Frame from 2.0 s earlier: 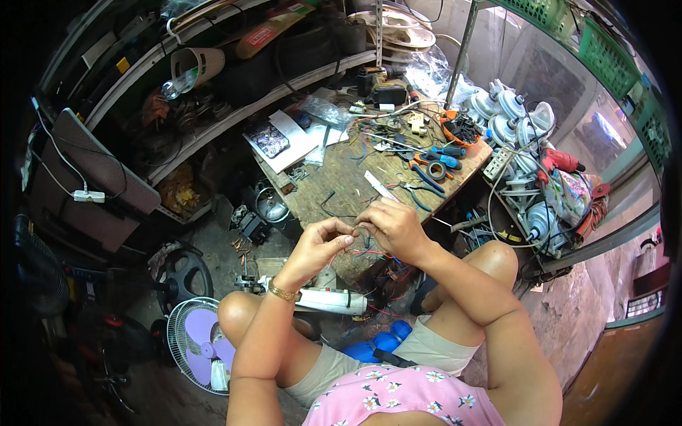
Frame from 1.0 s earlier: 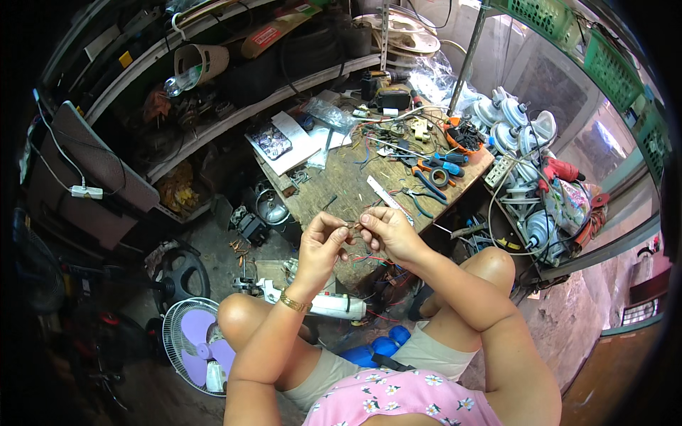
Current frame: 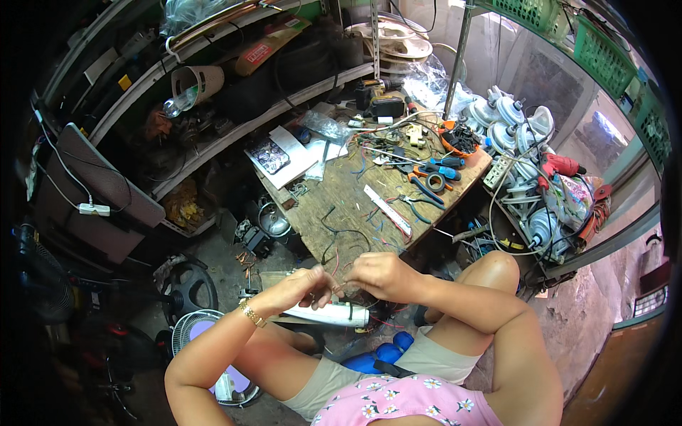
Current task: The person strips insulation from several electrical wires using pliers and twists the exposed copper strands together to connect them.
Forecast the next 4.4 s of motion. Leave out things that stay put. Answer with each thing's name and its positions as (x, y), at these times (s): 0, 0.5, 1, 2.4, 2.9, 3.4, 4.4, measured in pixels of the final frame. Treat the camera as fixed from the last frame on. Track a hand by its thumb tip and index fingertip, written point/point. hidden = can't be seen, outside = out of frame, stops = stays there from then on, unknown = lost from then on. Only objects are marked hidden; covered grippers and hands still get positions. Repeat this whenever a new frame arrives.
thin wire with bare copper strands: (339, 286) (341, 294) (339, 284) (237, 260) (246, 256) hidden hidden
short black insulated wire: hidden hidden hidden hidden hidden (398, 133) (338, 256)
left hand: (334, 281)/(336, 294) (324, 288)/(321, 290) (335, 288)/(335, 296) (230, 257)/(226, 263) (245, 259)/(241, 254) (260, 204)/(259, 190) (343, 258)/(352, 256)
right hand: (352, 283)/(349, 276) (348, 282)/(349, 295) (350, 284)/(347, 280) (417, 236)/(410, 243) (428, 148)/(428, 146) (400, 141)/(402, 142) (411, 212)/(415, 198)

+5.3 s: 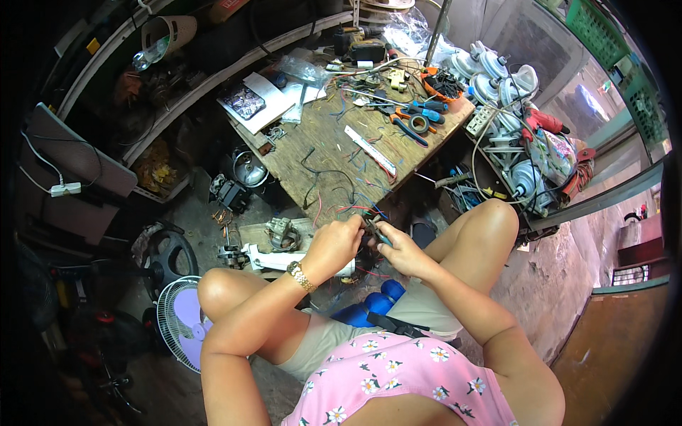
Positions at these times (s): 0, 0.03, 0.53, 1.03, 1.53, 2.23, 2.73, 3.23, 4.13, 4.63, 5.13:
teal-handled cutting pliers: (377, 233) (378, 234) (383, 235) (389, 258) (393, 265) (415, 125) stops
red-handled utility knife: (370, 150) (370, 150) (370, 150) (370, 150) (370, 150) (370, 150) (370, 150) (362, 143) (361, 154) (381, 163) (386, 163)
short black insulated wire: (364, 222) (365, 222) (375, 229) (381, 251) (372, 217) (354, 186) (360, 180) (331, 166) (335, 159) (348, 163) (357, 169)
left hand: (359, 232)/(356, 228) (361, 234)/(358, 230) (369, 238)/(366, 234) (376, 254)/(370, 252) (360, 212)/(368, 216) (349, 194)/(359, 200) (342, 200)/(347, 189) (322, 187)/(328, 185) (329, 175)/(330, 171) (335, 178)/(348, 170) (343, 180)/(355, 180)
right hand: (380, 248)/(371, 230) (381, 248)/(373, 232) (386, 252)/(381, 231) (386, 259)/(387, 273) (385, 261)/(381, 261) (362, 185)/(354, 171) (382, 159)/(370, 162) (365, 152)/(371, 144) (344, 150)/(346, 143) (356, 141)/(354, 141) (359, 150)/(356, 148)

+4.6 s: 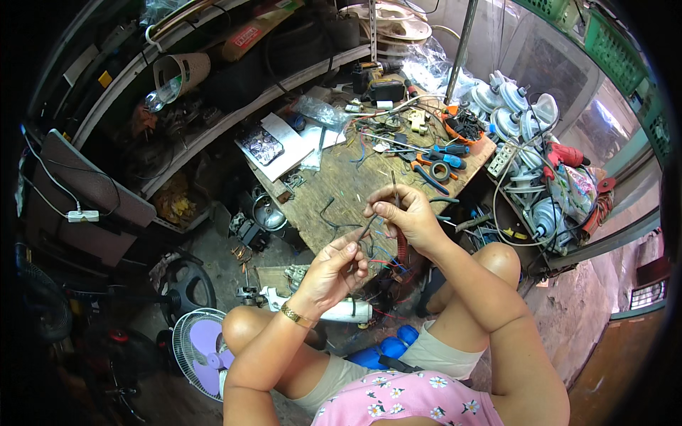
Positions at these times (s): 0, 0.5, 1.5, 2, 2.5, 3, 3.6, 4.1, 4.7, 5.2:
red-handled utility knife: (401, 227) (405, 228) (411, 228) (409, 225) (374, 239) (371, 243) (374, 237) (372, 250) stops
short black insulated wire: (367, 227) (376, 233) (382, 225) (380, 227) (371, 210) (375, 214) stops
left hand: (354, 242)/(367, 232) (361, 245)/(374, 244) (367, 249)/(368, 246) (373, 262)/(366, 261) (358, 243)/(360, 245) (362, 248)/(365, 244) (359, 256)/(353, 259) (362, 254)/(364, 250) (363, 256)/(364, 255) (361, 256)/(361, 257)
right hand: (376, 205)/(374, 203) (378, 215)/(376, 210) (399, 185)/(397, 189) (388, 189)/(385, 193) (363, 234)/(357, 225) (364, 240)/(360, 236) (370, 233)/(367, 234) (368, 249)/(360, 241) stops

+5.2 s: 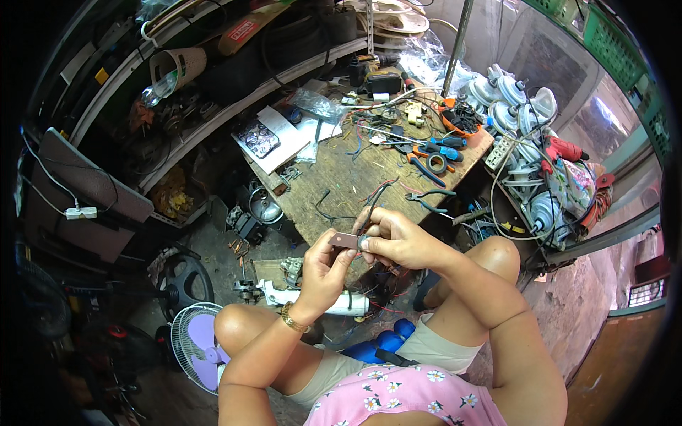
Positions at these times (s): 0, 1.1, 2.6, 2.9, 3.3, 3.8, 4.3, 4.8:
red-handled utility knife: (367, 244) (377, 228) (410, 240) (403, 248) (396, 270) (394, 272) (422, 218) (356, 237)
short black insulated wire: (370, 211) (367, 230) (376, 230) (372, 233) (364, 228) (368, 226) (350, 208) (330, 223)
left hand: (355, 248)/(355, 249) (357, 266)/(351, 268) (365, 245)/(363, 241) (360, 242)/(359, 237) (360, 235)/(357, 224) (365, 234)/(360, 229) (302, 204)/(302, 209) (299, 197)/(297, 204)
right hand: (363, 244)/(355, 235) (377, 227)/(369, 224) (385, 222)/(383, 223) (383, 223)/(379, 226) (373, 224)/(368, 237) (377, 219)/(376, 230) (388, 186)/(388, 174) (339, 240)/(351, 237)

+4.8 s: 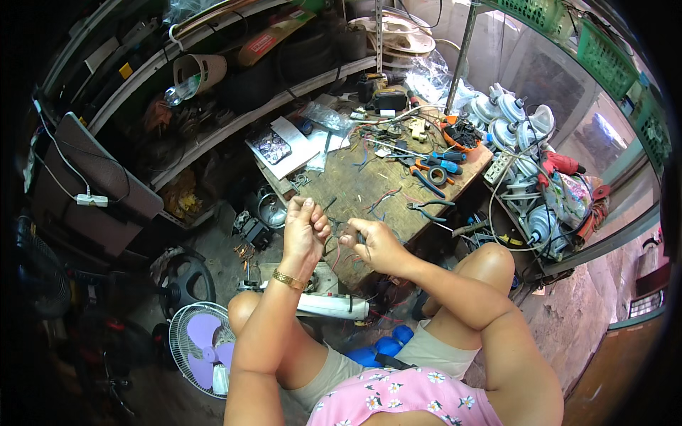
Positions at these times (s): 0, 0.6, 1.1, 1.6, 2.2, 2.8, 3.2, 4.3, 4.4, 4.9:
red-handled utility knife: (360, 237) (370, 252) (406, 263) (386, 217) hidden hidden hidden (368, 232) (402, 222) (367, 261)
short black insulated wire: (337, 224) (329, 221) (319, 212) (307, 202) (329, 204) (342, 220) (349, 222) (344, 224) (345, 225) (306, 208)
left hand: (309, 198)/(307, 205) (282, 194)/(278, 201) (249, 184)/(254, 194) (284, 194)/(286, 196) (313, 200)/(314, 199) (330, 221)/(339, 214) (337, 227)/(335, 224) (334, 228)/(330, 226) (335, 234)/(329, 230) (293, 209)/(295, 204)
right hand: (345, 240)/(356, 238) (360, 261)/(367, 257) (395, 279)/(392, 260) (324, 214)/(323, 203) (342, 210)/(339, 206) (362, 224)/(358, 219) (359, 217)/(360, 218) (357, 232)/(364, 228) (359, 232)/(365, 224) (350, 236)/(347, 239)

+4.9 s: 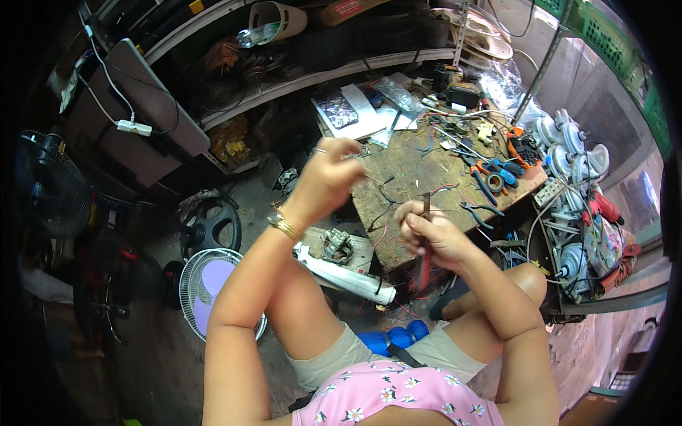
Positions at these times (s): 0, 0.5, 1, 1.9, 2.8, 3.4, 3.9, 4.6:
teal-handled cutting pliers: (481, 213) (481, 213) (481, 213) (481, 213) (470, 218) (436, 262) (438, 262) (452, 271)
red-handled utility knife: (424, 247) (442, 254) (465, 261) (477, 262) (431, 217) stops
short black insulated wire: (371, 179) (267, 208) hidden hidden hidden hidden hidden hidden
short dark wire piece: hidden hidden hidden (479, 123) (384, 182) (416, 241) (420, 252) (430, 253)
left hand: (356, 176)/(360, 172) (263, 201)/(263, 210) (297, 127)/(298, 120) (482, 128)/(481, 132) (373, 182)/(375, 191) (413, 251)/(409, 255) (419, 260)/(413, 265) (418, 256)/(416, 262)
right hand: (411, 218)/(405, 220) (440, 247)/(433, 235) (448, 276)/(442, 232) (444, 271)/(445, 258) (474, 224)/(474, 215) (425, 273)/(431, 253) (427, 268)/(434, 253) (443, 274)/(450, 255)

